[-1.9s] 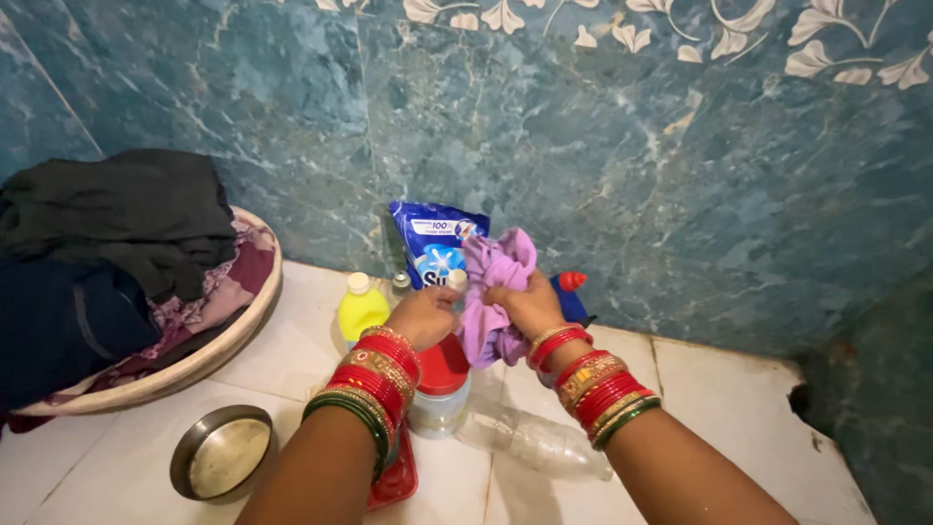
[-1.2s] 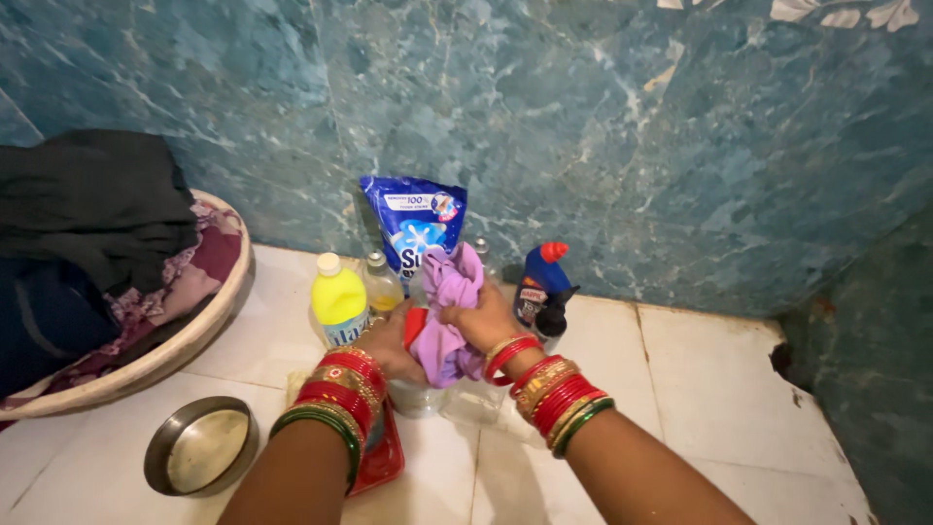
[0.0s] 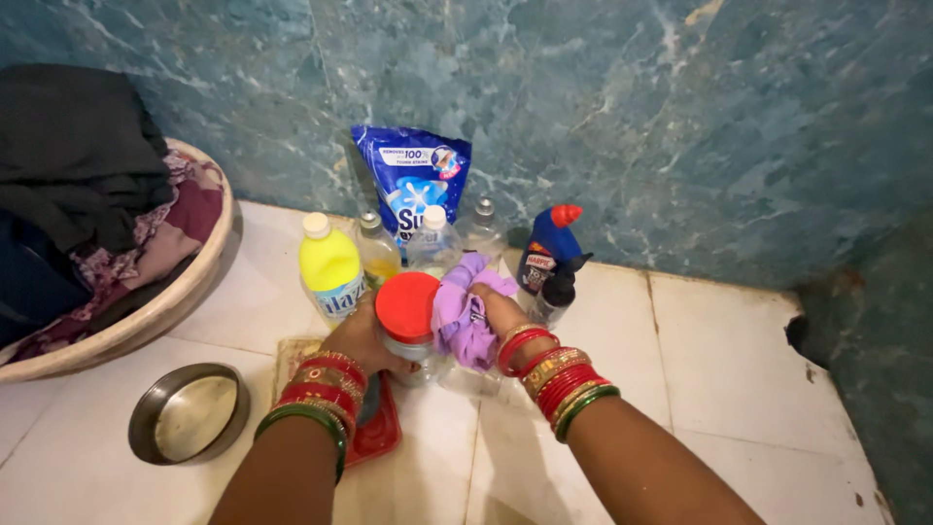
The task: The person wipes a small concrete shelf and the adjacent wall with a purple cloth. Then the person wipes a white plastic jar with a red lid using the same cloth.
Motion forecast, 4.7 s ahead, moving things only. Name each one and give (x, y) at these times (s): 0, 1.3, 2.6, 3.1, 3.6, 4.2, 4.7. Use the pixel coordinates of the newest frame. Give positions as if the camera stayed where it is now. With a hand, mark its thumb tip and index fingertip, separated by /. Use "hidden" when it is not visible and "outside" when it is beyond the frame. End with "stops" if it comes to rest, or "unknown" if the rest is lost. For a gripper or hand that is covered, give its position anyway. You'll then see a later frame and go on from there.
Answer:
purple cloth: (468, 309) (505, 179) (585, 139) (500, 161) (552, 125) (602, 142) (559, 147)
white plastic jar with red lid: (413, 330) (415, 218) (484, 181) (403, 121) (435, 98) (494, 160) (451, 132)
left hand: (414, 371)/(388, 294) (412, 193)/(396, 169) (487, 139)/(423, 115) (429, 118)/(349, 114) (462, 100)/(406, 88) (512, 122)/(430, 97) (503, 132)/(404, 89)
right hand: (475, 288)/(458, 307) (521, 142)/(490, 162) (620, 126)/(586, 103) (471, 197)/(568, 47) (548, 165)/(628, 37) (605, 129)/(601, 83) (573, 146)/outside

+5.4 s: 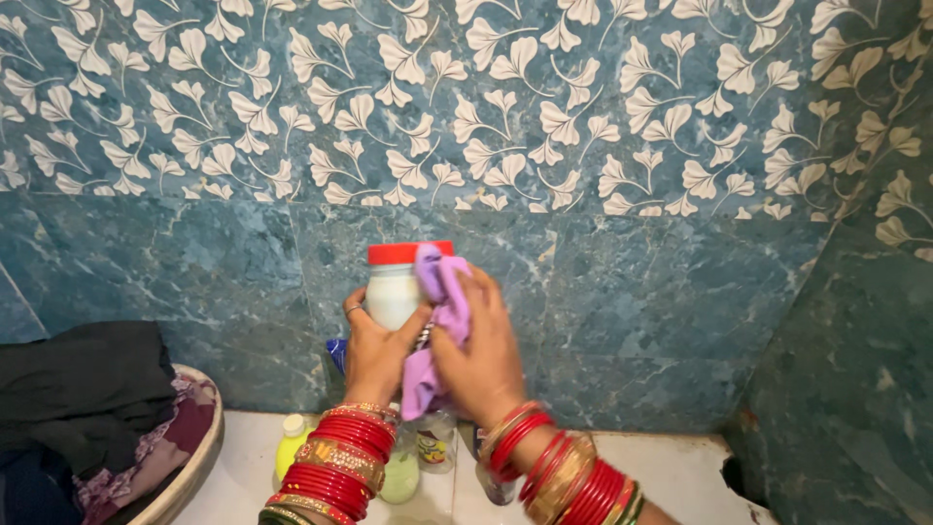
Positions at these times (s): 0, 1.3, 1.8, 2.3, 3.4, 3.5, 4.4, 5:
purple cloth: (440, 314) (502, 315) (467, 303) (467, 299) (451, 299) (461, 298) (470, 302) (419, 293)
white plastic jar with red lid: (398, 311) (435, 314) (421, 305) (416, 303) (404, 300) (412, 310) (424, 323) (377, 298)
left hand: (430, 308)/(364, 290) (389, 273)/(398, 284) (443, 313)/(398, 288) (434, 297)/(401, 277) (427, 296)/(389, 283) (423, 292)/(396, 281) (442, 304)/(394, 276) (391, 296)/(372, 293)
right hand: (441, 329)/(457, 264) (506, 289)/(492, 291) (471, 302)/(490, 272) (474, 286)/(483, 255) (454, 296)/(475, 249) (464, 286)/(477, 255) (474, 289)/(496, 249) (413, 318)/(422, 256)

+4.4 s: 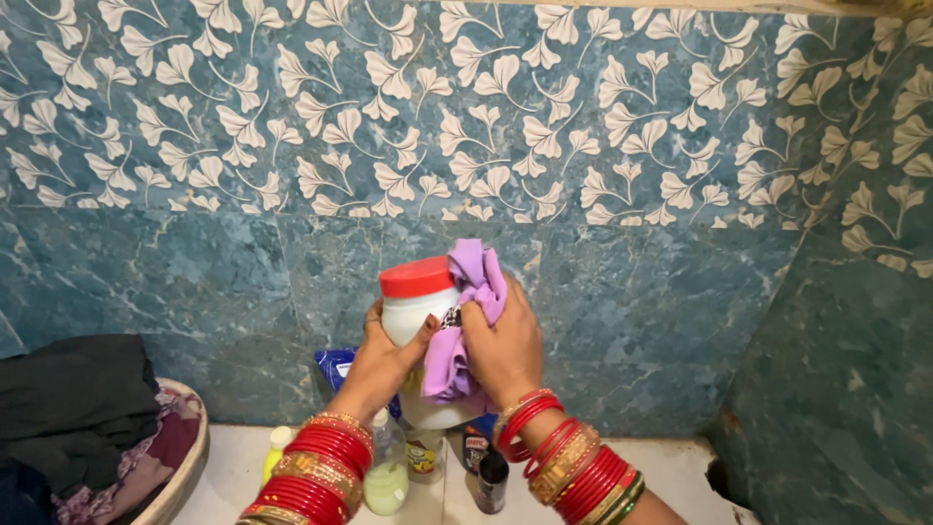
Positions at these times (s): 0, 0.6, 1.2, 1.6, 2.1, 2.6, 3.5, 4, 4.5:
purple cloth: (466, 314) (413, 307) (461, 306) (422, 315) (449, 300) (431, 306) (488, 317) (419, 310) (470, 305)
white plastic jar with red lid: (421, 335) (373, 311) (411, 338) (378, 315) (401, 326) (382, 309) (412, 308) (365, 283) (394, 301)
left hand: (438, 316)/(389, 289) (387, 310)/(368, 307) (392, 302)/(381, 293) (396, 300)/(366, 296) (391, 290)/(374, 283) (395, 283)/(365, 280) (373, 272)/(375, 264) (354, 260)/(337, 272) (356, 268)/(388, 258)
right hand: (469, 300)/(490, 258) (408, 333)/(415, 270) (468, 285)/(472, 245) (418, 335)/(426, 269) (460, 290)/(467, 245) (430, 312)/(448, 250) (495, 290)/(478, 287) (413, 340)/(425, 266) (478, 301)/(484, 254)

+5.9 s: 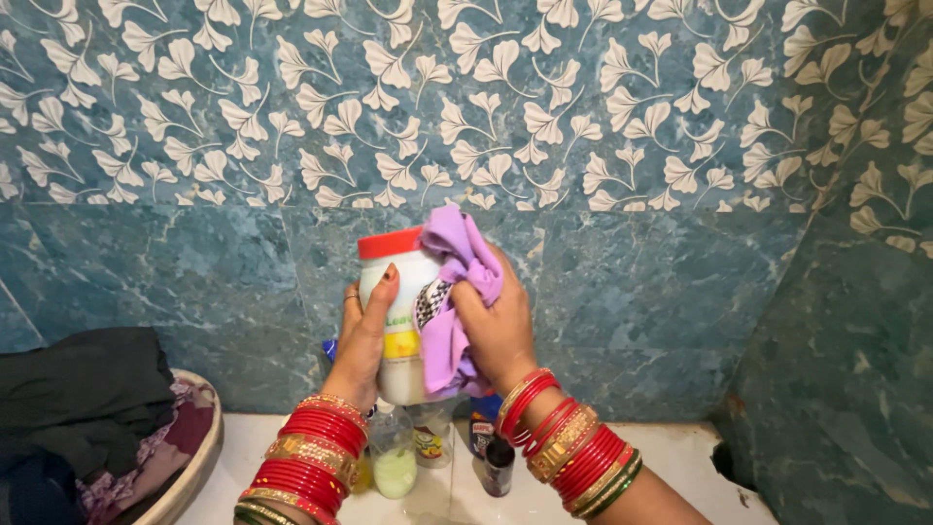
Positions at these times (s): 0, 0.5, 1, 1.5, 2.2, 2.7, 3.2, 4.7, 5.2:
purple cloth: (453, 296) (491, 285) (487, 282) (473, 284) (440, 299) (436, 308) (451, 298) (496, 292) (456, 299)
white plastic jar with red lid: (404, 315) (419, 312) (419, 306) (426, 307) (393, 293) (388, 291) (404, 306) (429, 311) (404, 310)
left hand: (388, 273)/(386, 271) (361, 272)/(418, 271) (365, 257)/(384, 275) (398, 265)/(417, 319) (407, 283)/(398, 283) (400, 279)/(381, 282) (423, 287)/(397, 287) (408, 280)/(414, 277) (410, 284)/(396, 279)
right hand: (457, 280)/(468, 230) (491, 268)/(476, 276) (491, 264)/(478, 245) (485, 270)/(498, 214) (443, 306)/(458, 245) (438, 323)/(449, 257) (458, 295)/(463, 237) (499, 272)/(495, 226) (464, 297)/(466, 230)

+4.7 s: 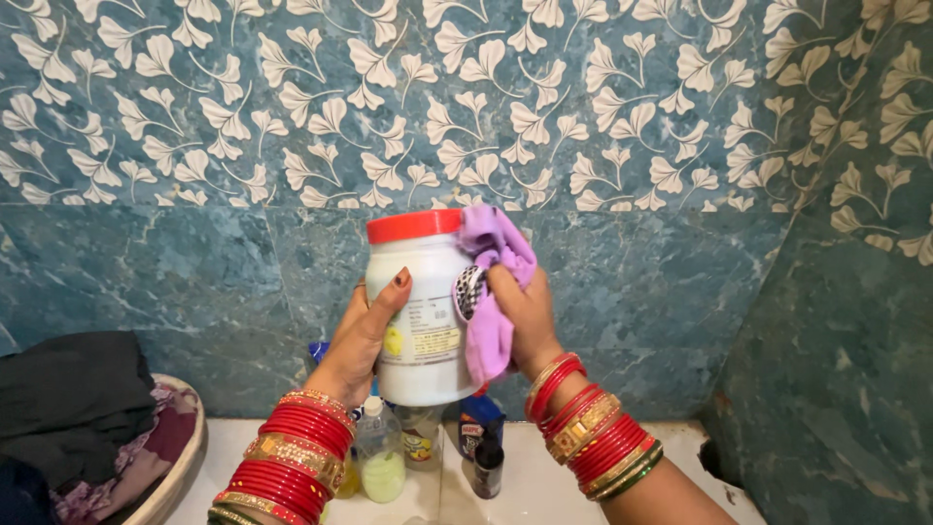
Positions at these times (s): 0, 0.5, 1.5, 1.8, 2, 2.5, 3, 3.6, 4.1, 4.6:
purple cloth: (490, 287) (449, 295) (484, 309) (460, 311) (457, 301) (443, 293) (461, 296) (435, 311) (489, 314) (471, 315)
white plastic jar with red lid: (423, 308) (398, 307) (426, 321) (415, 331) (407, 318) (391, 299) (401, 304) (382, 306) (412, 317) (392, 294)
left hand: (401, 277)/(407, 274) (403, 281)/(390, 276) (375, 284)/(411, 305) (398, 297)/(416, 327) (426, 302)/(401, 303) (387, 274)/(384, 271) (392, 273)/(389, 277) (365, 282)/(379, 286) (368, 286)/(407, 287) (356, 264)/(391, 267)
right hand: (493, 268)/(488, 222) (458, 293)/(458, 226) (486, 288)/(494, 235) (466, 300)/(489, 269) (463, 290)/(489, 237) (456, 285)/(461, 237) (467, 281)/(474, 228) (444, 311)/(457, 250) (494, 290)/(467, 280) (480, 302)/(469, 274)

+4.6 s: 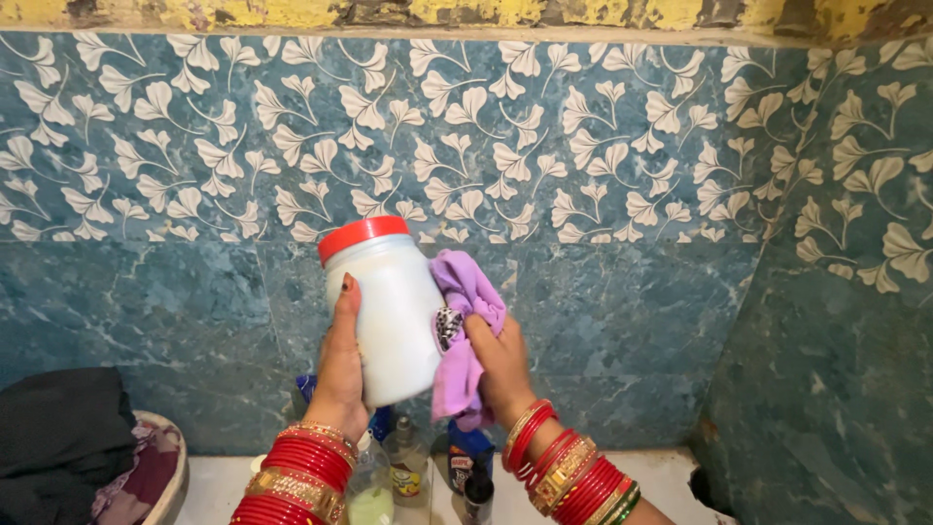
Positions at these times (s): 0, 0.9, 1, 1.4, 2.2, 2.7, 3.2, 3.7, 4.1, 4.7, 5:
purple cloth: (462, 328) (443, 319) (456, 317) (464, 325) (416, 319) (477, 301) (503, 307) (511, 299) (466, 299) (499, 277) (494, 305)
white plastic jar with red lid: (383, 311) (367, 297) (367, 297) (376, 299) (344, 293) (368, 282) (407, 269) (417, 266) (381, 271) (387, 270) (392, 279)
left hand: (346, 284)/(381, 283) (323, 277)/(366, 272) (322, 278)/(362, 269) (322, 277)/(368, 267) (318, 279)/(359, 287) (310, 275)/(344, 251) (337, 275)/(353, 251) (363, 259)/(390, 258) (371, 245)/(327, 271) (359, 252)/(369, 246) (364, 264)/(357, 260)
right hand: (470, 316)/(459, 288) (454, 316)/(458, 266) (464, 301)/(453, 268) (478, 299)/(460, 282) (416, 334)/(424, 269) (490, 280)/(467, 273) (522, 275)/(480, 264) (528, 281)/(504, 277) (473, 302)/(491, 246) (508, 273)/(500, 237) (509, 272)/(478, 272)

